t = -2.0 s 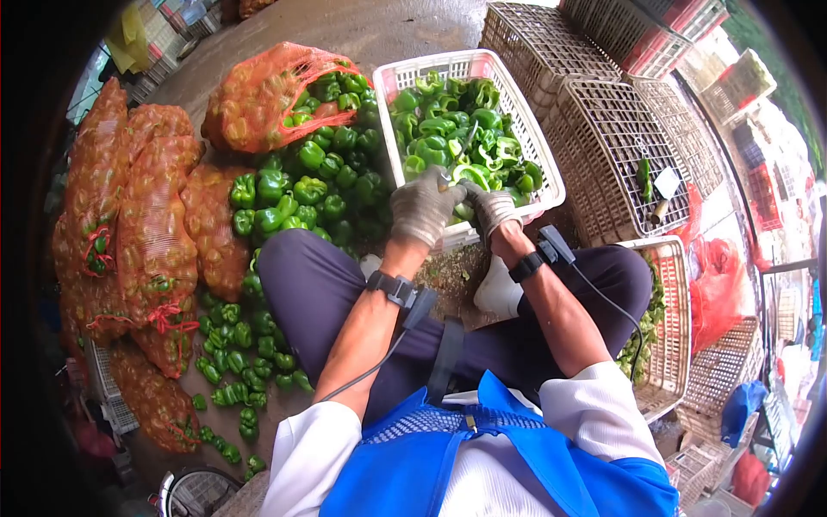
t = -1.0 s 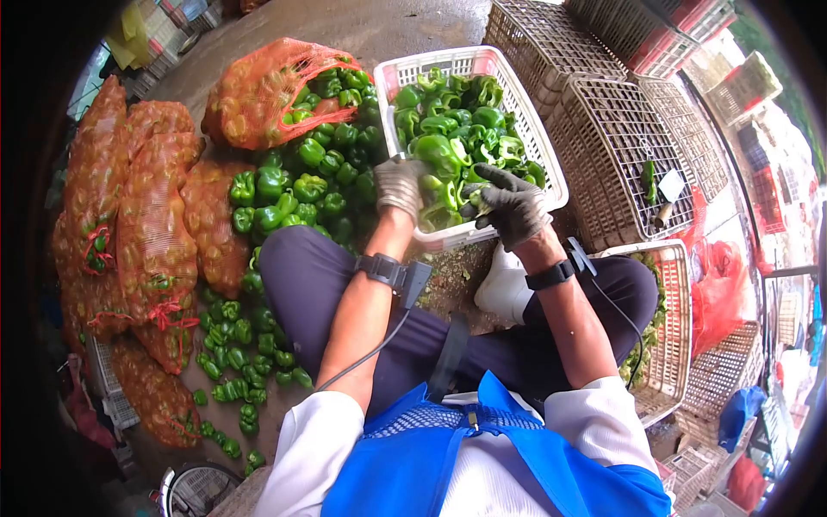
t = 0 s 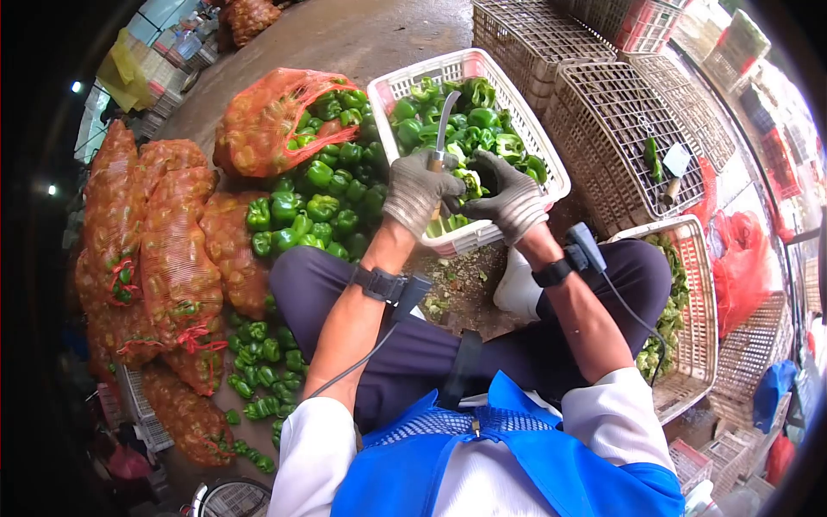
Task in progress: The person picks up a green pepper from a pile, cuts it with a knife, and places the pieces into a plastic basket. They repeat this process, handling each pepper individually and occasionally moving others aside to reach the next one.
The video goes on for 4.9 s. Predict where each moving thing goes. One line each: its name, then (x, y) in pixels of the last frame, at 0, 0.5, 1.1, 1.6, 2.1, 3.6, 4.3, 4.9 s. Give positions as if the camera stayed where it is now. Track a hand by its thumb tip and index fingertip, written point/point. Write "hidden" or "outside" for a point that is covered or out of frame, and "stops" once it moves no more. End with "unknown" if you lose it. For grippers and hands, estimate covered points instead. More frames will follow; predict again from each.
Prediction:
curved knife with wooden handle: (442, 134) (452, 165) (450, 166) (458, 179) (472, 181) (310, 156) (298, 180) (268, 176)
left hand: (462, 181)/(457, 166) (465, 196)/(457, 163) (471, 193)/(460, 161) (454, 209)/(447, 190) (454, 215)/(446, 202) (301, 170)/(303, 164) (306, 190)/(300, 178) (283, 188)/(279, 180)
right hand: (460, 196)/(475, 156) (471, 178)/(473, 201) (477, 181)/(475, 186) (490, 166)/(479, 168) (495, 159)/(482, 163) (693, 219)/(697, 213) (313, 187)/(315, 171) (302, 192)/(306, 187)

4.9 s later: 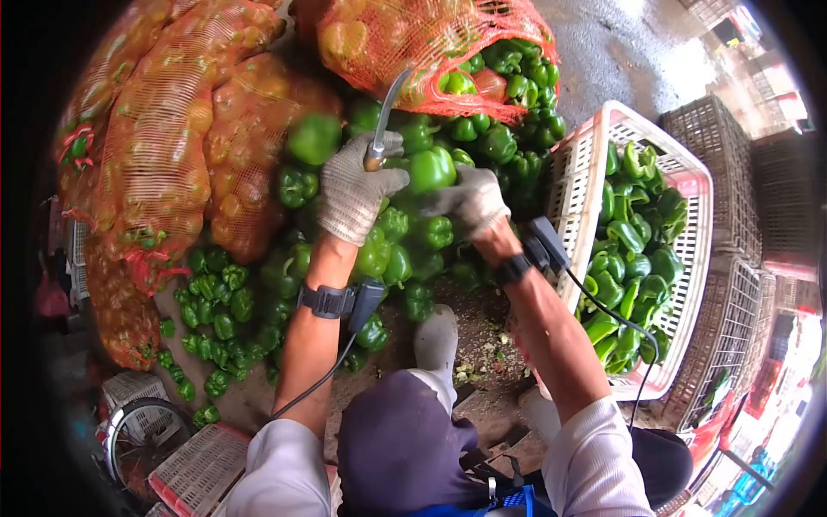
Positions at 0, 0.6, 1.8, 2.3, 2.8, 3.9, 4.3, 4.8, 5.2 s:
curved knife with wooden handle: (384, 124) (726, 355) (595, 485) hidden hidden (656, 444) (644, 407) (637, 384) (629, 361)
large green bell pepper: (429, 173) (624, 487) (638, 445) (655, 421) (664, 406) (658, 464) (637, 423) (625, 410) (619, 396)
left hand: (402, 173)/(399, 144) (651, 437)/(652, 391) (598, 492)/(588, 481) (611, 434)/(601, 423) (613, 384)/(607, 369) (633, 472)/(638, 457) (616, 437)/(616, 420) (621, 426)/(626, 406) (611, 407)/(607, 384)
right hand: (428, 198)/(435, 185) outside/(651, 410) (622, 459)/(638, 443) (649, 436)/(659, 407) (661, 422)/(665, 405) (631, 502)/(670, 452) (628, 432)/(637, 411) (623, 399)/(612, 401) (602, 412)/(607, 401)

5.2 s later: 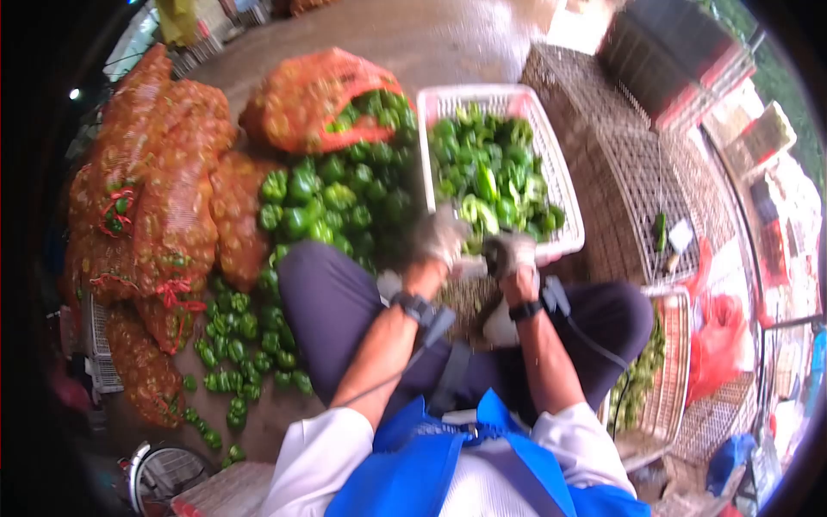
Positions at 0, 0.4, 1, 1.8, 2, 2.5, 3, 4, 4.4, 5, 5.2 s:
curved knife with wooden handle: (454, 187) (443, 182) hidden hidden (256, 176) (262, 167) (357, 126) (500, 237) (491, 248) (500, 277) (502, 277)
large green bell pepper: (481, 222) (514, 224) hidden hidden hidden hidden hidden hidden hidden hidden hidden
lobed green bell pepper: (274, 186) (274, 186) (274, 186) (274, 186) (274, 186) (294, 168) (391, 134) (510, 236) (507, 239) stops
left hand: (467, 223)/(457, 212) (465, 209)/(457, 200) (363, 109)/(349, 106) (265, 185)/(260, 190) (271, 180)/(267, 184) (280, 174)/(281, 164) (375, 158)/(367, 149) (491, 257)/(478, 253) (479, 261)/(475, 263) (490, 270)/(484, 273) (490, 267)/(483, 272)
right hand: (487, 248)/(485, 237) (528, 218)/(519, 205) (704, 295)/(708, 289) (319, 181)/(321, 176) (288, 186)/(291, 181) (291, 172)/(297, 163) (388, 149)/(388, 123) (515, 244)/(520, 229) stops

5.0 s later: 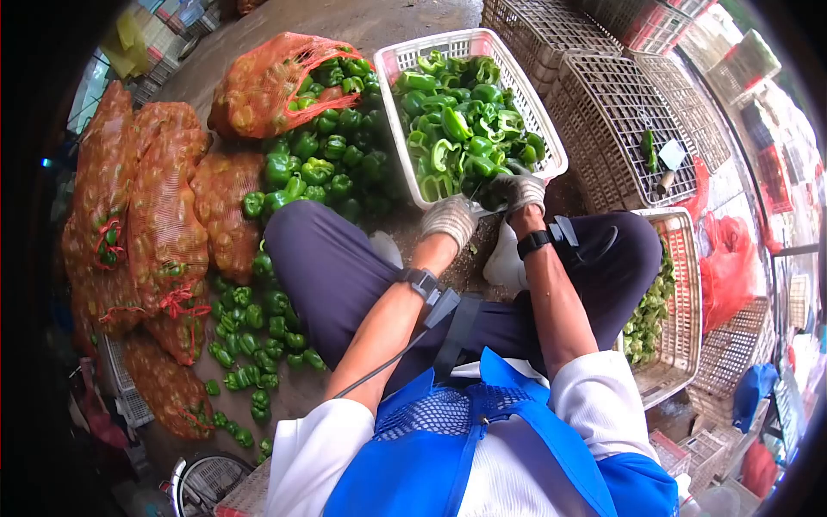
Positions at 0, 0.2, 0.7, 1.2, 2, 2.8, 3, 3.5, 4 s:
curved knife with wooden handle: (483, 212) (486, 213) (471, 173) (452, 128) (449, 129) (467, 137) (462, 142) (428, 140) (401, 136)
lobed green bell pepper: (483, 178) (483, 178) (501, 164) (505, 147) (480, 151) (477, 157) (473, 159) (466, 156) (458, 148)
left hand: (471, 206)/(466, 211) (472, 204)/(466, 211) (464, 202)/(462, 195) (474, 149)/(470, 161) (482, 157)/(475, 148) (468, 170)/(453, 144) (476, 169)/(451, 152) (456, 158)/(441, 156) (440, 151)/(433, 150)
right hand: (491, 179)/(501, 164) (494, 181)/(502, 164) (518, 160)/(513, 144) (534, 148)/(522, 126) (476, 158)/(491, 130) (484, 157)/(479, 174) (466, 172)/(469, 172) (472, 178)/(485, 152) (481, 165)/(486, 147)

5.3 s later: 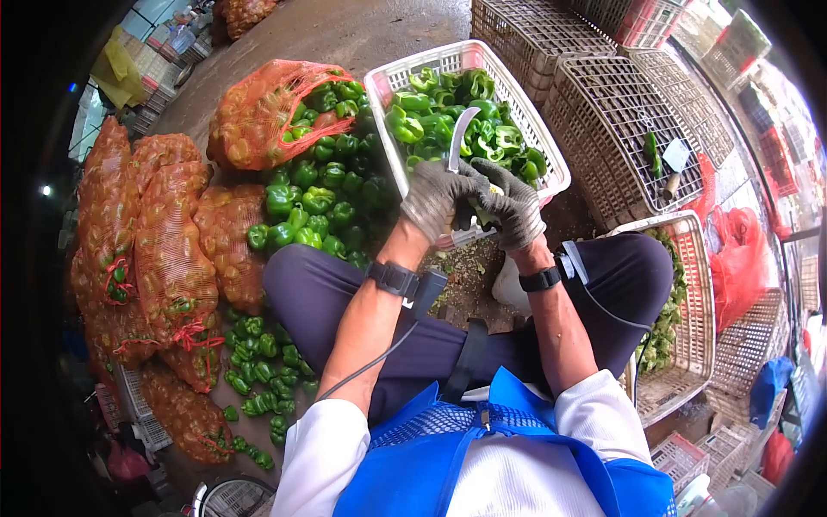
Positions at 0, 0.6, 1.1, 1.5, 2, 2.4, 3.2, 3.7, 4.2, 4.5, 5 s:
curved knife with wooden handle: (456, 145) (474, 164) (494, 180) (481, 138) (392, 82) (367, 121) (446, 153) (442, 147) (444, 140) (398, 129) (382, 154)
lobed green bell pepper: (481, 196) (487, 207) (501, 192) (498, 196) (537, 167) (740, 214) hidden hidden hidden hidden hidden
dark green pepper piece: hidden hidden hidden hidden hidden hidden (478, 108) (478, 108) (478, 108) (478, 108) (461, 85)
left hand: (487, 182)/(482, 181) (488, 188)/(473, 171) (497, 187)/(492, 169) (472, 158)/(468, 139) (410, 114)/(396, 105) (379, 141)/(369, 132) (449, 167)/(436, 170) (432, 163)/(427, 165) (431, 150)/(425, 148) (406, 148)/(403, 147) (388, 192)/(378, 184)
right hand: (482, 190)/(476, 165) (489, 179)/(482, 178) (498, 177)/(489, 176) (505, 170)/(497, 175) (560, 148)/(537, 148) (749, 207)/(749, 201) (444, 190)/(452, 181) (452, 191)/(444, 172) (451, 191)/(448, 173) (454, 182)/(455, 162) (459, 85)/(461, 84)

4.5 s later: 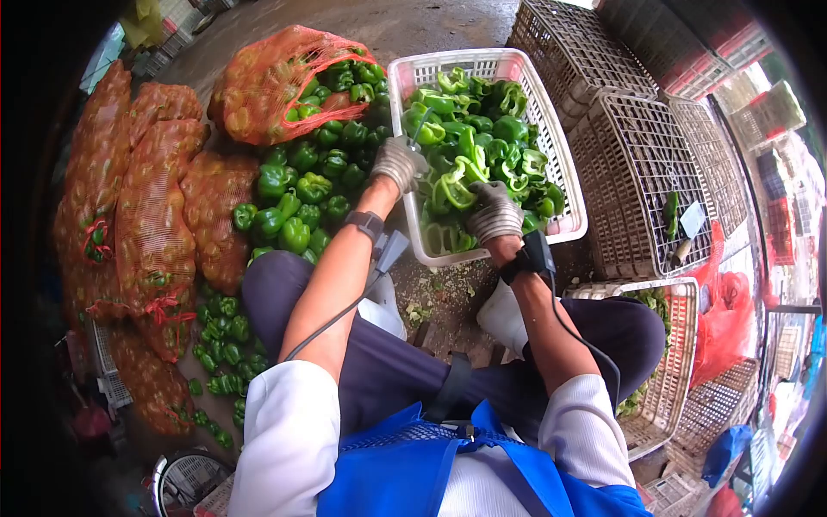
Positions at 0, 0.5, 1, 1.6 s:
curved knife with wooden handle: (416, 134) (398, 178) (379, 210) hidden
dark green pepper piece: (510, 131) (498, 101) stops
left hand: (422, 158)/(418, 156) (398, 225)/(388, 212) (392, 236)/(380, 223) (453, 302)/(442, 284)
right hand: (467, 210)/(472, 188) (501, 108)/(502, 105) (538, 109)/(536, 114) unknown

